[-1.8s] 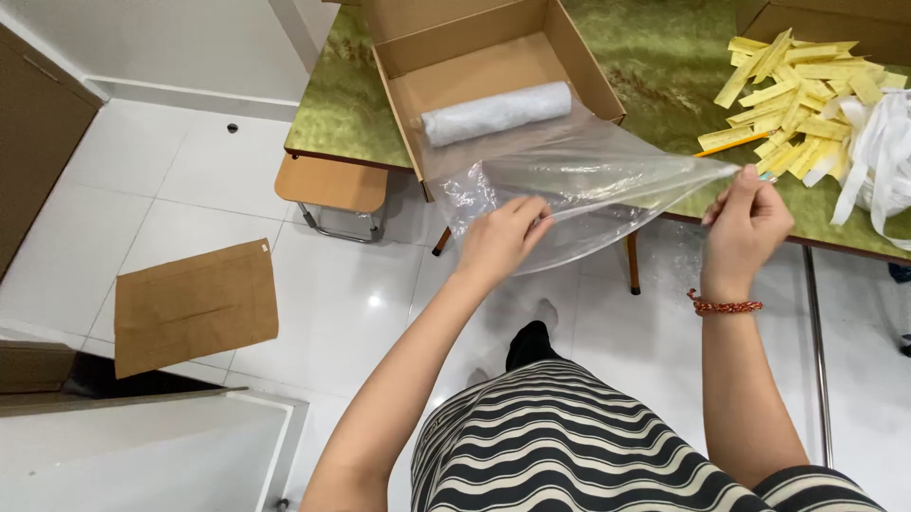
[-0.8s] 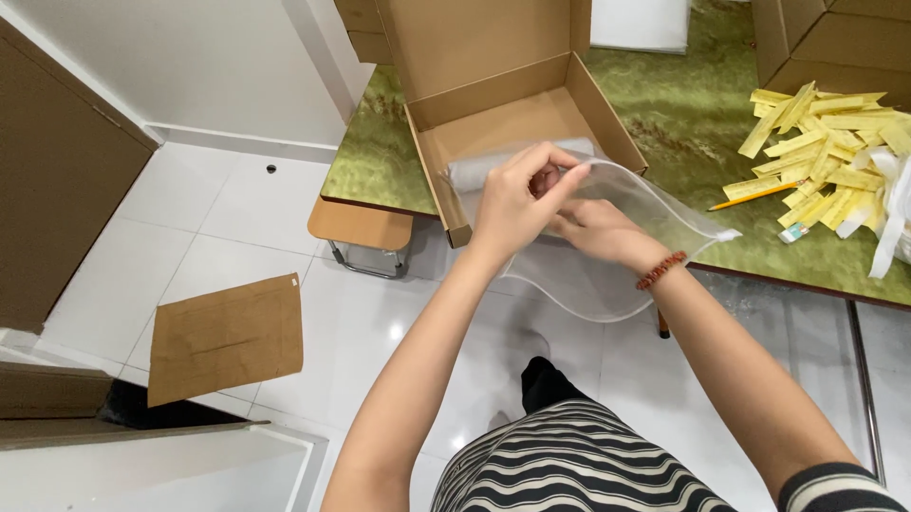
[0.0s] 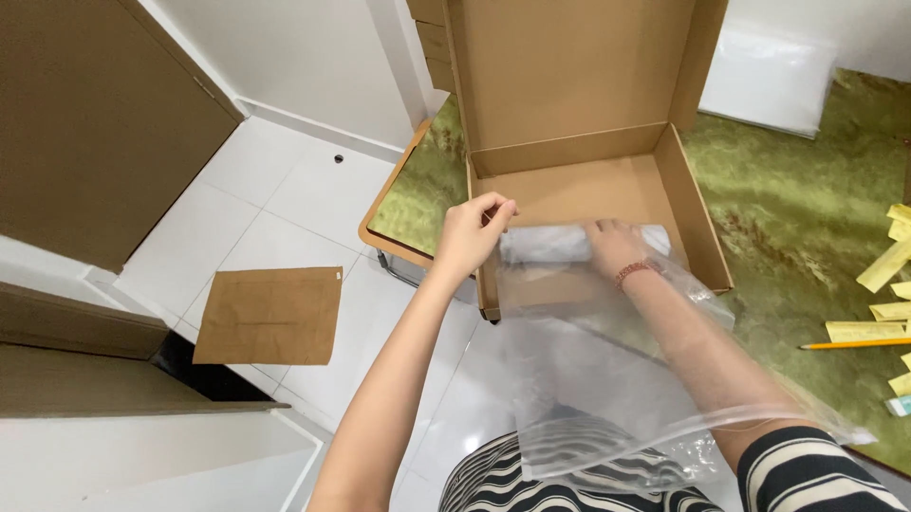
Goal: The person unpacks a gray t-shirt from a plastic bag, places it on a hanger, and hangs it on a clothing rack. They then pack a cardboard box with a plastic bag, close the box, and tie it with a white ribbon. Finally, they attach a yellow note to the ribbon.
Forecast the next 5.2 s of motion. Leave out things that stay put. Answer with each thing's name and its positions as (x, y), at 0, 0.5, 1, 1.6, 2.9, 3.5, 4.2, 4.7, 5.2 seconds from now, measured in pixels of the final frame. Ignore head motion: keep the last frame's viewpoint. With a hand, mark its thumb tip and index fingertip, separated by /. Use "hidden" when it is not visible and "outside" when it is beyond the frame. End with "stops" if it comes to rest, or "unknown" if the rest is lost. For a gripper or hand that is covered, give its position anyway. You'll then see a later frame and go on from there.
clear plastic zip bag: (633, 356) (666, 302) (687, 280) (609, 230) (543, 225) (539, 221) (539, 221) (539, 221) hidden
gray t-shirt: (581, 243) (568, 190) (578, 185) (592, 195) (706, 213) (645, 383) outside outside outside
left hand: (511, 206)/(513, 216) (496, 191)/(496, 185) (536, 176)/(533, 180) (436, 176)/(434, 178) (444, 234)/(424, 214) (618, 335)/(613, 348) outside outside outside
right hand: (592, 251)/(589, 227) (568, 189)/(558, 179) (579, 177)/(559, 176) (608, 188)/(596, 183) (703, 220)/(710, 205) (661, 387)/(653, 375) outside outside outside

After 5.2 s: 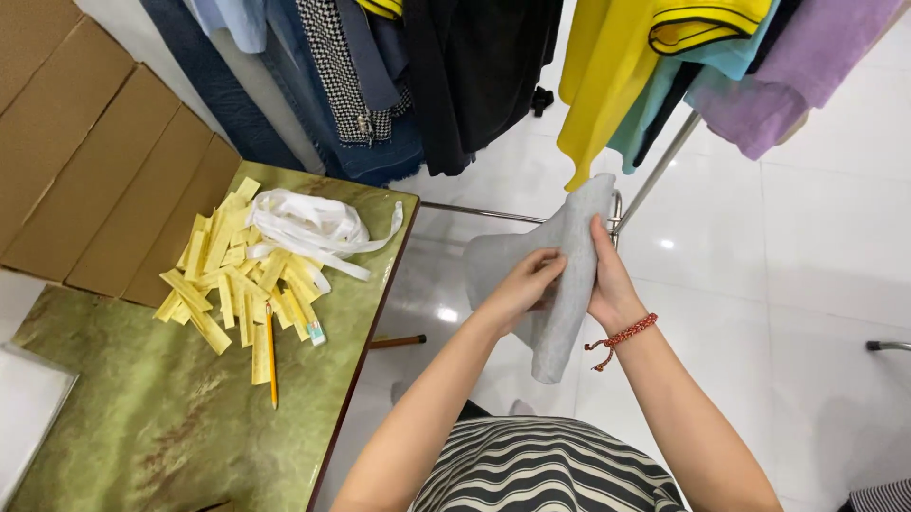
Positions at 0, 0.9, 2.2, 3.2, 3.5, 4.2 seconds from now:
gray t-shirt: (555, 277) (561, 254) (582, 271) (575, 300) (564, 278) (575, 144)
left hand: (568, 253)/(569, 254) (570, 246)/(554, 221) (565, 300)/(580, 246) (590, 268)/(585, 238) (565, 256)/(558, 240) (545, 79)/(547, 79)
right hand: (594, 212)/(560, 221) (577, 220)/(573, 220) (614, 236)/(588, 230) (616, 234)/(613, 221) (614, 221)/(606, 211) (658, 73)/(639, 71)

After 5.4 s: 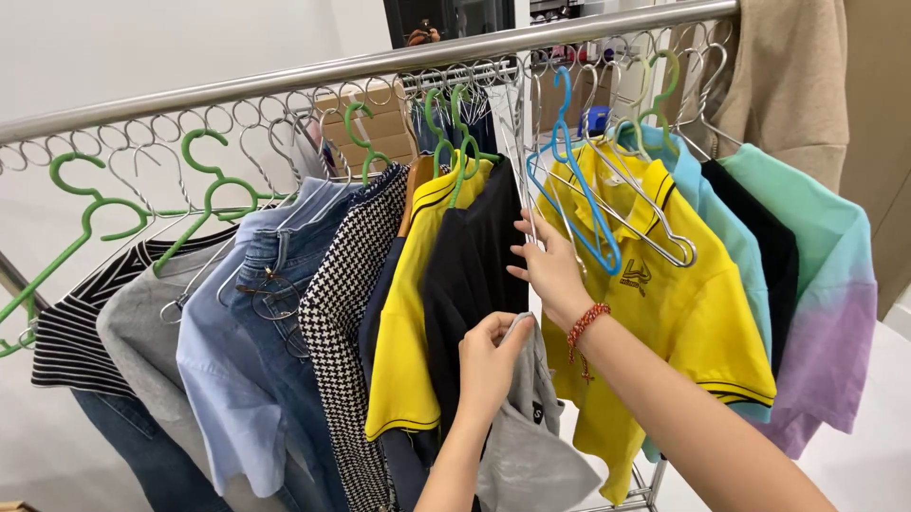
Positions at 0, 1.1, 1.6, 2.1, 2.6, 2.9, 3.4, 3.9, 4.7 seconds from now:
gray t-shirt: (530, 434) outside outside outside outside outside outside outside outside
silver wire hanger: (527, 192) (697, 405) (770, 501) outside (767, 498) (744, 487) (727, 501) (757, 486) (729, 508)
left hand: (529, 322)/(529, 325) (656, 411)/(651, 414) (686, 504)/(684, 497) outside/(683, 511) (666, 497)/(670, 494) outside/(678, 510) (571, 490)/(562, 487) (574, 481)/(569, 495) outside/(614, 503)
right hand: (527, 252)/(524, 209) outside/(720, 471) outside/(828, 509) (904, 484)/outside (746, 472)/(725, 498) (741, 459)/(722, 487) (767, 471)/(742, 494) (814, 462)/(782, 484) (739, 445)/(739, 483)

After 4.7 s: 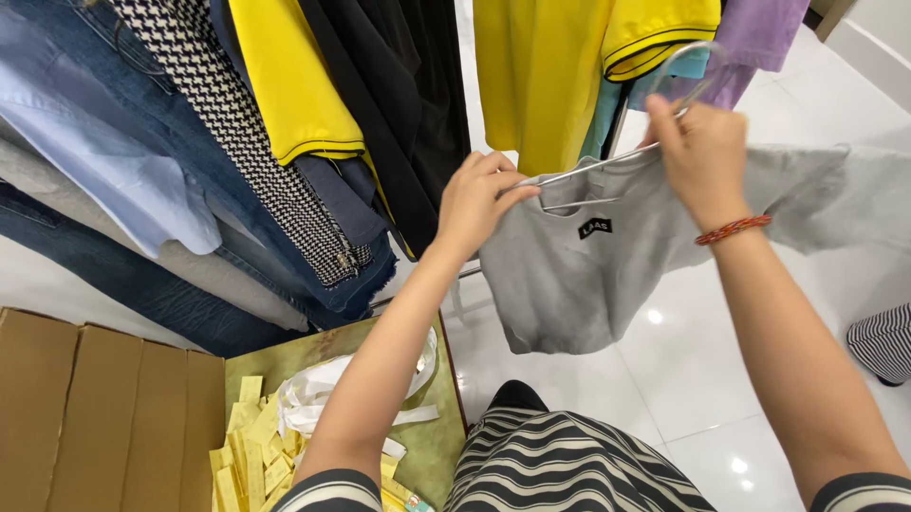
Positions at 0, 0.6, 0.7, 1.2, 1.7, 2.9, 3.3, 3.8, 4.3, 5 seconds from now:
gray t-shirt: (612, 249) (574, 262) (577, 265) (585, 260) (571, 252) (602, 268) (620, 287) (567, 201) (443, 108) outside
silver wire hanger: (633, 164) (575, 190) (578, 196) (580, 192) (562, 181) (595, 190) (590, 180) (536, 76) outside outside
left hand: (538, 190)/(528, 187) (504, 187)/(508, 183) (507, 193)/(508, 181) (529, 185)/(520, 192) (500, 176)/(494, 180) (554, 168)/(545, 171) (558, 148)/(550, 144) (479, 78)/(471, 51) (392, 49)/(395, 14) outside
right hand: (652, 98)/(646, 142) (656, 227)/(665, 215) (667, 233)/(662, 227) (693, 216)/(694, 219) (736, 244)/(734, 232) (741, 265)/(719, 247) (714, 293)/(678, 268) (624, 252)/(586, 209) (427, 84)/(426, 39) outside

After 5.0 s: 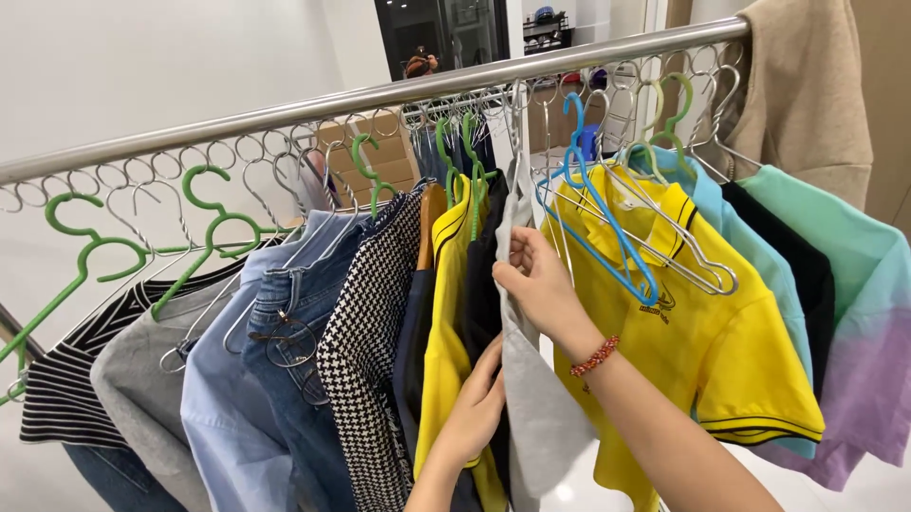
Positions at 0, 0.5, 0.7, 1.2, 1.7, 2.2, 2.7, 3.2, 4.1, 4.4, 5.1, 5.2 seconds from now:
gray t-shirt: (534, 370) (533, 350) (528, 315) (495, 423) hidden hidden hidden hidden hidden hidden hidden hidden
silver wire hanger: (518, 156) (535, 170) hidden hidden hidden hidden hidden hidden hidden hidden hidden hidden
left hand: (511, 364)/(514, 330) (561, 395)/(519, 331) (542, 418)/(517, 379) outside outside unknown
right hand: (497, 267)/(496, 241) (516, 290)/(523, 260) (508, 370)/(521, 318) outside outside unknown

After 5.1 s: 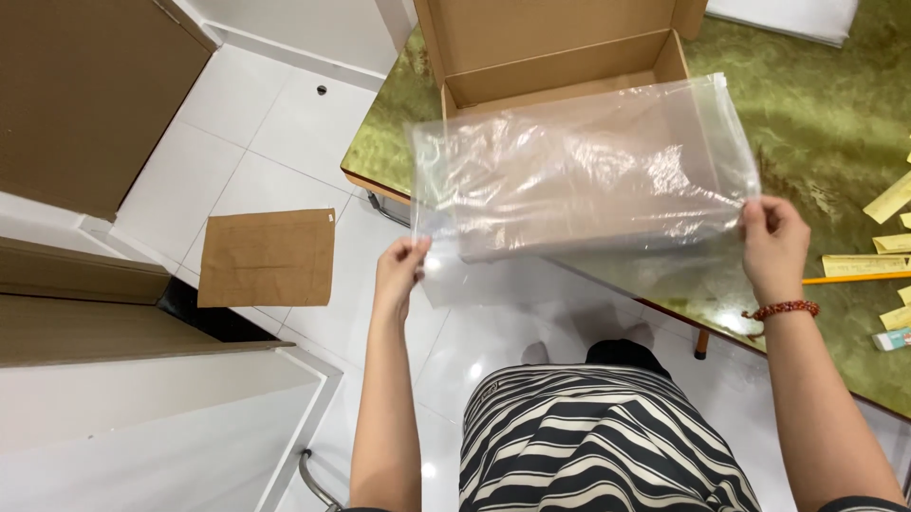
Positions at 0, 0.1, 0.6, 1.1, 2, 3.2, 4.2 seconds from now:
clear plastic zip bag: (584, 192) (584, 202) (588, 204) (577, 213) (590, 198) (576, 239) (545, 235)
left hand: (428, 239)/(420, 254) (428, 252)/(418, 257) (437, 184)/(439, 187) (427, 184)/(420, 192) (482, 156)/(478, 149) (589, 140)/(590, 148) (589, 142)/(590, 151)
right hand: (748, 204)/(740, 209) (734, 215)/(733, 210) (737, 189)/(733, 184) (732, 182)/(737, 174) (697, 112)/(690, 111) (602, 126)/(588, 137) (600, 144)/(603, 162)

